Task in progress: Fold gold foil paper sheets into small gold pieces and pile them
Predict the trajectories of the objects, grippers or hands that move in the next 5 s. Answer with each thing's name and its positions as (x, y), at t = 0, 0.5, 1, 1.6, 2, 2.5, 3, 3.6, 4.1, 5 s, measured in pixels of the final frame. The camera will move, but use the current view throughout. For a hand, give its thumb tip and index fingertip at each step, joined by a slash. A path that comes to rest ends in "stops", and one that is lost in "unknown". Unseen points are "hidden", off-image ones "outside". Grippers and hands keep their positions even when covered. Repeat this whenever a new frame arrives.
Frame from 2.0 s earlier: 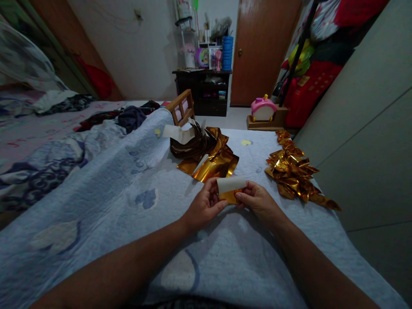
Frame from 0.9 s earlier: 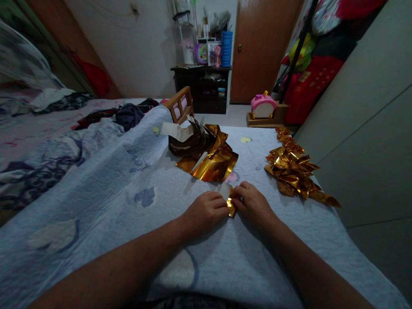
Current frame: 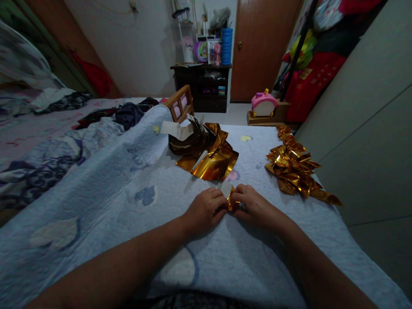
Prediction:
right hand: (233, 210)/(231, 210) (235, 207)/(230, 210) (232, 204)/(229, 207) (234, 208)/(231, 211) (234, 207)/(231, 209) (231, 205)/(229, 209) (230, 200)/(230, 204) stops

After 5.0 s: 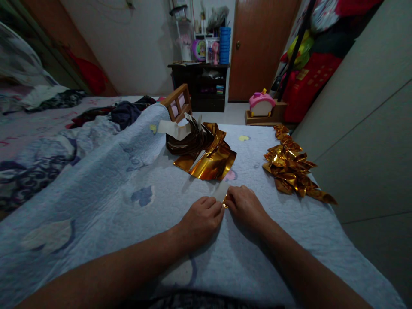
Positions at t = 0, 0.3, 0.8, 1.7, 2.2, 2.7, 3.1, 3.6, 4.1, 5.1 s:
left hand: (221, 216)/(222, 214) (221, 215)/(223, 212) (221, 218)/(221, 216) (221, 218)/(221, 216) (224, 211)/(222, 215) (227, 207)/(229, 206) (226, 204)/(227, 206) (221, 204)/(223, 192) (222, 203)/(216, 174) (230, 209)/(222, 198)
right hand: (227, 199)/(228, 201) (227, 202)/(228, 203) (225, 202)/(226, 202) (235, 201)/(227, 180) (234, 200)/(231, 201) (232, 201)/(230, 200) (233, 193)/(230, 191) (232, 196)/(230, 191) (229, 201)/(227, 192) (221, 204)/(226, 203)

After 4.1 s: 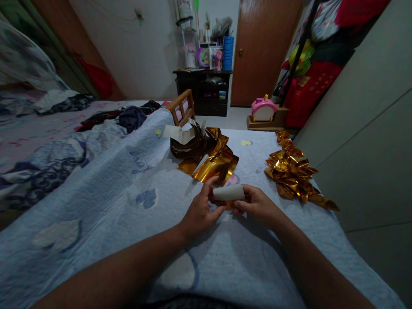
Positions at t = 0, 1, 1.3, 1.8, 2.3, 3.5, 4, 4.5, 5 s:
small gold foil sheet with white backing: (229, 196) (231, 210) (232, 211) (228, 208) (223, 204) (222, 201) stops
left hand: (224, 207)/(219, 179) (232, 213)/(225, 202) (229, 207)/(225, 203) (224, 205)/(230, 202) (222, 198)/(227, 195) (219, 201)/(225, 195) (218, 204)/(225, 197) (218, 206)/(226, 200) (219, 207)/(225, 202)
right hand: (231, 206)/(229, 196) (224, 208)/(229, 207) (226, 201)/(231, 200) (237, 199)/(237, 198) (224, 222)/(225, 207) (228, 211)/(224, 213) (225, 204)/(223, 208) stops

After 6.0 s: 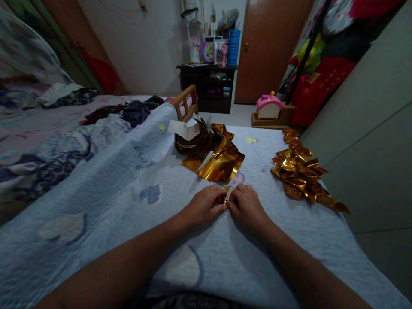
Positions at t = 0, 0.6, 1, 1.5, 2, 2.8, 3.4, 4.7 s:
small gold foil sheet with white backing: (227, 197) (227, 197) (229, 196) (231, 197) (230, 198) (235, 202) (233, 209) (230, 209)
left hand: (226, 207)/(230, 201) (225, 207)/(230, 201) (226, 207)/(230, 201) (225, 208)/(231, 199) (225, 208)/(231, 199) (231, 209)/(231, 196) (232, 212)/(232, 203) (226, 199)/(229, 201)
right hand: (229, 201)/(230, 204) (229, 201)/(230, 203) (229, 201)/(232, 198) (239, 201)/(238, 187) (234, 191)/(228, 186) (240, 195)/(244, 195) (232, 201)/(235, 204) (237, 195)/(237, 199)

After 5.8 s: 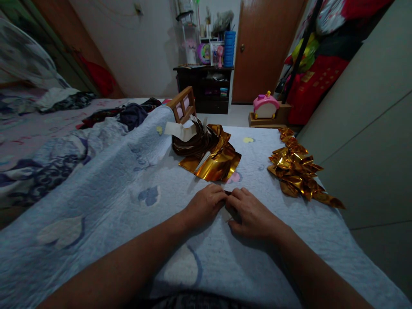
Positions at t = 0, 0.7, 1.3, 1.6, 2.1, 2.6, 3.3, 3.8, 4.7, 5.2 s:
left hand: (226, 201)/(229, 203) (222, 216)/(222, 212) (225, 208)/(222, 209) (224, 206)/(222, 209) (224, 206)/(222, 208) (224, 207)/(222, 206) (224, 206)/(223, 207) (224, 206)/(223, 206) (225, 208)/(227, 197) (221, 207)/(222, 205)
right hand: (233, 220)/(230, 215) (230, 211)/(229, 214) (230, 206)/(231, 208) (232, 204)/(232, 205) (233, 206)/(233, 207) (230, 206)/(232, 206) (231, 207)/(221, 192) (238, 211)/(223, 187) (235, 209)/(229, 208) (236, 206)/(232, 207)

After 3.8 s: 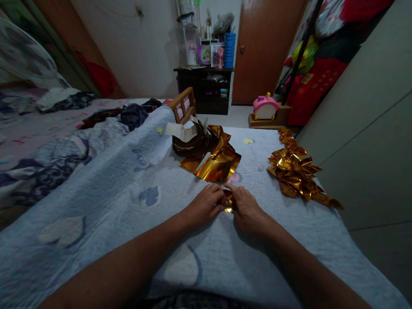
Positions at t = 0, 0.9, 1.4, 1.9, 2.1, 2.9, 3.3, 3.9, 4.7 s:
left hand: (224, 206)/(223, 206) (225, 208)/(227, 197) (221, 207)/(222, 206) (222, 203)/(223, 206) (218, 205)/(225, 206) (221, 211)/(224, 202) (221, 202)/(224, 201) (221, 201)/(223, 200) (222, 198)/(219, 201)
right hand: (238, 211)/(224, 187) (235, 209)/(229, 209) (236, 206)/(232, 208) (229, 205)/(227, 207) (232, 208)/(225, 207) (231, 204)/(229, 204) (234, 206)/(228, 204) (231, 202)/(226, 203) (236, 199)/(237, 205)

